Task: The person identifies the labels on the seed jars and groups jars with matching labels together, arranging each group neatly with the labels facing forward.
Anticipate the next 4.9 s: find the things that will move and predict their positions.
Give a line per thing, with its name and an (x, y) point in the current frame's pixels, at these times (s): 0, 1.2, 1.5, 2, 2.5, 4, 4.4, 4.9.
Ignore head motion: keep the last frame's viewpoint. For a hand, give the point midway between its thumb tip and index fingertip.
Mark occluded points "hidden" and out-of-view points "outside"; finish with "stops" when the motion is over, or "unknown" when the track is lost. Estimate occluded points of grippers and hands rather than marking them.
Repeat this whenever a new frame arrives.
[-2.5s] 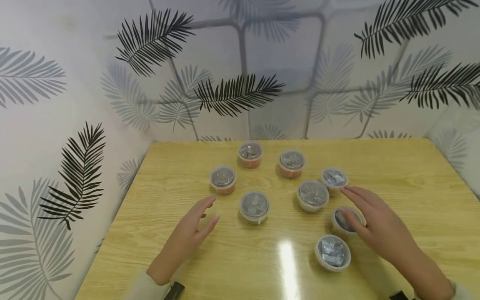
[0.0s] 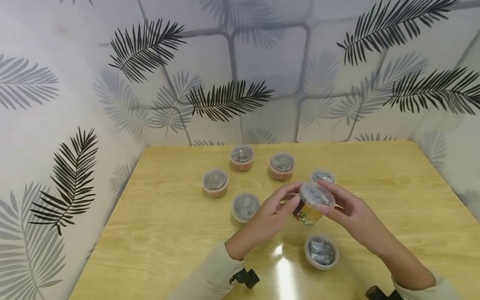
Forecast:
seed jar with yellow label: (313, 204) (297, 205) (296, 207) (294, 205) (294, 205) (293, 205) (293, 207) (294, 210)
left hand: (298, 187) (282, 190) (285, 191) (278, 188) (280, 189) (279, 190) (281, 191) (284, 194)
right hand: (315, 189) (303, 190) (299, 193) (301, 191) (301, 191) (302, 191) (300, 193) (298, 195)

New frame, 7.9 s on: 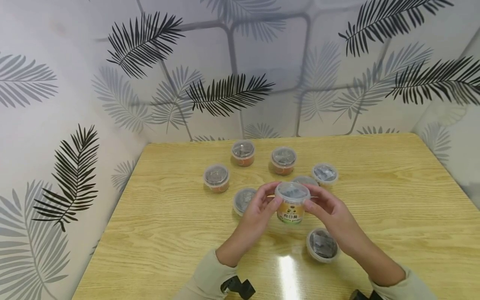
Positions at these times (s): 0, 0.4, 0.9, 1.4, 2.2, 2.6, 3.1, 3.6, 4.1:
seed jar with yellow label: (292, 202) (293, 204) (294, 205) (300, 203) (349, 191) (364, 189) (378, 183) (383, 182) (389, 181)
left hand: (279, 187) (282, 189) (283, 191) (283, 190) (310, 221) (318, 233) (320, 235) stops
right hand: (300, 190) (298, 191) (297, 192) (302, 190) (347, 182) (361, 182) (374, 177) (380, 176) (385, 177)

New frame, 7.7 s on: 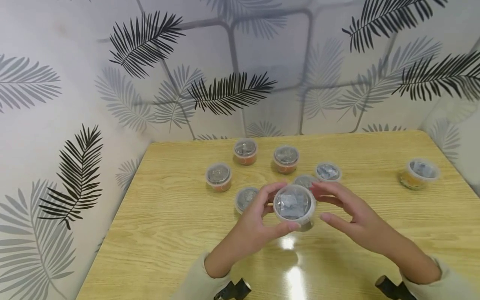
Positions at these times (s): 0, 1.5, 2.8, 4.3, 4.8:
left hand: (289, 198) (284, 195) stops
right hand: (313, 194) (299, 198) stops

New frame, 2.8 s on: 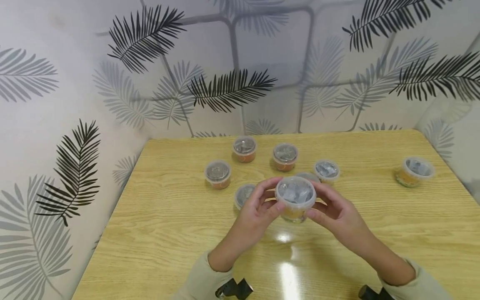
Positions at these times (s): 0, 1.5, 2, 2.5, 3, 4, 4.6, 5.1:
seed jar with yellow label: (295, 198) (294, 205) (294, 203) (294, 201) (294, 206) (296, 205) (305, 204) (340, 184)
left hand: (282, 188) (285, 193) (282, 190) (283, 190) (286, 194) (288, 195) (283, 193) (261, 182)
right hand: (301, 194) (298, 194) (299, 192) (302, 192) (298, 195) (300, 194) (306, 194) (341, 177)

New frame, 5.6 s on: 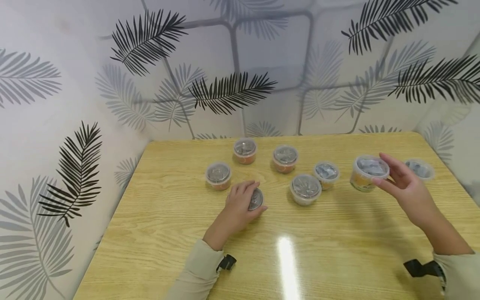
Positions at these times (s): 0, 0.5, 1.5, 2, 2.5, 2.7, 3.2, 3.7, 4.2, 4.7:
seed jar with yellow label: (369, 173) (376, 176) (381, 177) (381, 174) stops
right hand: (368, 167) (373, 171) (382, 174) (385, 176) (383, 173) (385, 173) (387, 173) (392, 177) (350, 177) (279, 196)

